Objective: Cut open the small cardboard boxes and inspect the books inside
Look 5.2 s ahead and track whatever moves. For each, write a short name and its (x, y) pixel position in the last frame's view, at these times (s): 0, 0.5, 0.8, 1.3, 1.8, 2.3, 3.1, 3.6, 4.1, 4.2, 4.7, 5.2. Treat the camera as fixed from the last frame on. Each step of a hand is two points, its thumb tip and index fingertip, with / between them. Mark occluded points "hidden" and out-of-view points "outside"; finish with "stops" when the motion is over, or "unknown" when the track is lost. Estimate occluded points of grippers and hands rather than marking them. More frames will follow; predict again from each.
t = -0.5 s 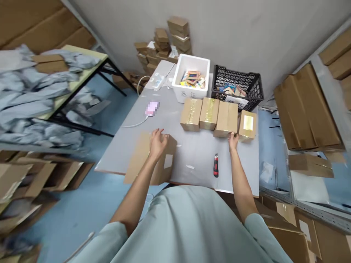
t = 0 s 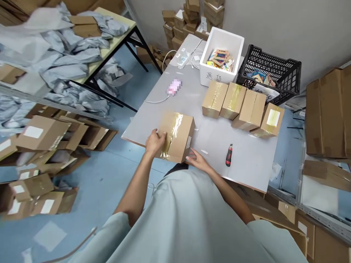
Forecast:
long taped cardboard box: (175, 137) (190, 135) (191, 135) (189, 136) (189, 137) (192, 133) (188, 135) (189, 137) (192, 137) (192, 137) (192, 135) (193, 138)
left hand: (165, 132)/(156, 129) (178, 130)/(169, 120) (176, 123)/(176, 117) (167, 142)/(167, 135) (166, 143)/(166, 135) (173, 135)/(173, 126) (167, 136)/(166, 130) (170, 135)/(172, 128) unknown
right hand: (185, 158)/(188, 148) (206, 136)/(209, 130) (198, 159)/(209, 158) (201, 153)/(211, 147) (199, 157)/(209, 148) (203, 147)/(210, 139) (202, 152)/(212, 145) (203, 149)/(212, 143) (203, 157)/(206, 152) (202, 156)/(205, 152) (207, 150)/(212, 144) (213, 154)/(213, 152)

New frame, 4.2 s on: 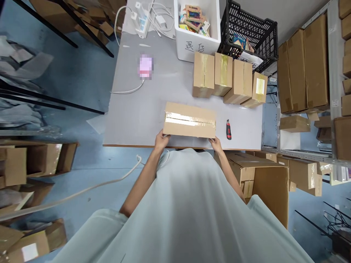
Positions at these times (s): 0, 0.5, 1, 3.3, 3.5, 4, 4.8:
long taped cardboard box: (190, 121) (193, 118) (192, 122) (196, 120) (189, 119) (164, 116) (172, 119)
left hand: (171, 134)/(170, 129) (166, 125)/(166, 120) (164, 126)/(167, 126) (189, 120)/(189, 120) (168, 116)/(167, 117) (128, 107)/(139, 116) (141, 111)/(146, 121)
right hand: (207, 136)/(207, 132) (214, 128)/(214, 122) (217, 131)/(214, 131) (217, 123)/(220, 123) (203, 125)/(213, 122) (140, 132)/(161, 115) (175, 134)/(188, 124)

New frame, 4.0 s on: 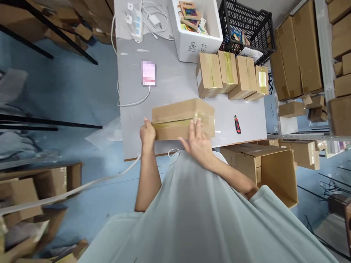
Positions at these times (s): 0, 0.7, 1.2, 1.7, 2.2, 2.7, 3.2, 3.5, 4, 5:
long taped cardboard box: (183, 121) (190, 123) (198, 125) (198, 125) (198, 125) (198, 125) (198, 125) (198, 125) (198, 125) hidden
small taped cardboard box: (210, 75) (210, 75) (210, 75) (209, 73) (203, 69) (195, 72) (195, 68) stops
small cardboard box with yellow tape: (228, 71) (228, 71) (228, 71) (229, 70) (225, 68) (215, 71) stops
small taped cardboard box: (245, 76) (245, 76) (245, 76) (246, 76) (243, 75) (235, 76) stops
small cardboard box with white label: (262, 81) (262, 81) (262, 81) (259, 82) (257, 79) (250, 79) stops
red and black utility knife: (237, 125) (237, 125) (237, 125) (237, 125) (237, 125) (237, 125) (237, 125) (236, 121) (236, 114) (191, 125)
left hand: (147, 117)/(156, 124) (162, 119)/(167, 128) (196, 101)/(177, 96) (212, 82)/(202, 79) (202, 82)/(197, 74) (196, 84)/(188, 76) (193, 92)/(187, 87) (176, 102)/(171, 101) (167, 97)/(169, 99) unknown
right hand: (176, 140)/(188, 120) (201, 136)/(209, 124) (236, 117)/(238, 112) (257, 87)/(257, 88) (254, 88)/(252, 86) (246, 88)/(245, 86) (236, 112)/(238, 110) (232, 125)/(233, 122) (234, 117)/(233, 116) (193, 126)/(193, 124)

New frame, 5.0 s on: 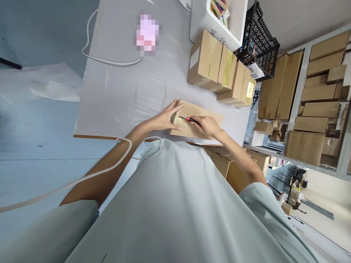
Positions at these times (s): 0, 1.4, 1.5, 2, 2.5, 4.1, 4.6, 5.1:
long taped cardboard box: hidden hidden (196, 121) (193, 121) (193, 121) (195, 124) (189, 120) (210, 118)
red and black utility knife: (192, 121) (213, 127) (213, 126) (228, 129) hidden (225, 143) (217, 134) (242, 129)
right hand: (191, 122)/(189, 119) (215, 127)/(211, 127) (216, 126)/(211, 127) (227, 131)/(223, 130) unknown

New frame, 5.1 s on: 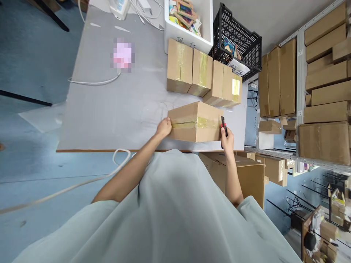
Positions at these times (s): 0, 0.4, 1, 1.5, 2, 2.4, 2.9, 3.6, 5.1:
long taped cardboard box: (195, 122) (198, 129) (199, 128) (201, 131) (203, 134) (203, 133) (202, 133) (203, 129) (194, 121)
red and black utility knife: (224, 128) (221, 130) (190, 135) (188, 137) (191, 146) (192, 146) (187, 145) (223, 136) (216, 127)
left hand: (172, 117)/(173, 122) (181, 112)/(183, 112) (186, 119)/(186, 113) (186, 124)/(189, 118) (188, 125)/(191, 120) (187, 123)/(191, 120) (187, 123)/(188, 120) (189, 113)/(191, 111) (215, 121)/(216, 117)
right hand: (222, 128)/(219, 129) (220, 130)/(218, 128) (187, 138)/(189, 128) (187, 142)/(189, 134) (191, 150)/(193, 143) (194, 151)/(194, 145) (193, 151)/(190, 146) (220, 138)/(224, 133) (216, 133)/(218, 127)

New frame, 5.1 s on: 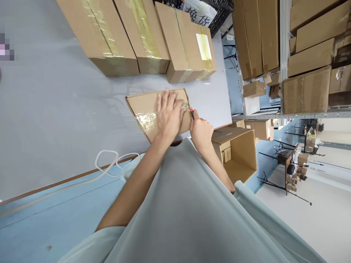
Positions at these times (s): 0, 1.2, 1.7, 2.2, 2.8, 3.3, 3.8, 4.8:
long taped cardboard box: (159, 115) (127, 125) (152, 119) (151, 122) (149, 121) (151, 121) (155, 121) (156, 121)
red and black utility knife: (192, 113) hidden (194, 116) (176, 115) (143, 127) (135, 126) (176, 118) (188, 115)
left hand: (188, 107)/(188, 100) (134, 121)/(135, 107) (108, 128)/(114, 119) (128, 133)/(119, 119) (128, 136)/(126, 122) (127, 135)/(123, 121) (128, 132)/(120, 122) (130, 128)/(115, 121)

